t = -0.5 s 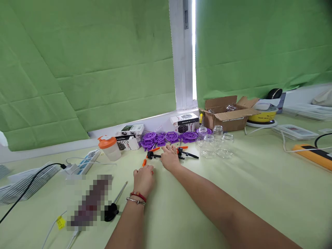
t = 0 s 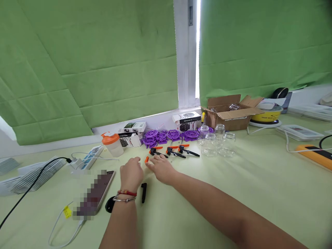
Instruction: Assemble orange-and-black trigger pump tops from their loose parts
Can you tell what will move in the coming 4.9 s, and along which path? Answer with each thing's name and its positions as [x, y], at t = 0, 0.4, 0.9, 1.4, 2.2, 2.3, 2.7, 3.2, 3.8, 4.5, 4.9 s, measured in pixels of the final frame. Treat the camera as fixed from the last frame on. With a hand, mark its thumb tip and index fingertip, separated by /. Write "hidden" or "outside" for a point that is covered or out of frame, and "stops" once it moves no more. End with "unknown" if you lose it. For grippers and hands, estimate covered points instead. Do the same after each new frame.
black pump body with tube: [110, 205] [116, 204] [148, 175] [164, 169] [167, 171] [167, 171] [171, 172] [175, 172] [154, 163] [143, 162] [145, 161]
orange trigger lever: [147, 160] [155, 174] [182, 155] [184, 155] [188, 155] [188, 155] [178, 164] [177, 166] [162, 157] [150, 155] [151, 155]
left hand: [137, 164]/[139, 162] [118, 194]/[112, 203] [150, 178]/[148, 174] [172, 170]/[169, 165] [175, 172]/[171, 165] [176, 172]/[171, 166] [179, 175]/[174, 165] [179, 175]/[172, 159] [158, 161]/[156, 154] [148, 158]/[144, 152] [149, 158]/[144, 152]
right hand: [156, 168]/[149, 164] [166, 179]/[163, 181] [187, 165]/[184, 163] [189, 160]/[190, 165] [191, 158]/[190, 163] [191, 158]/[190, 162] [185, 167]/[186, 172] [185, 172]/[182, 172] [178, 175]/[175, 172] [169, 177]/[166, 177] [170, 176]/[169, 174]

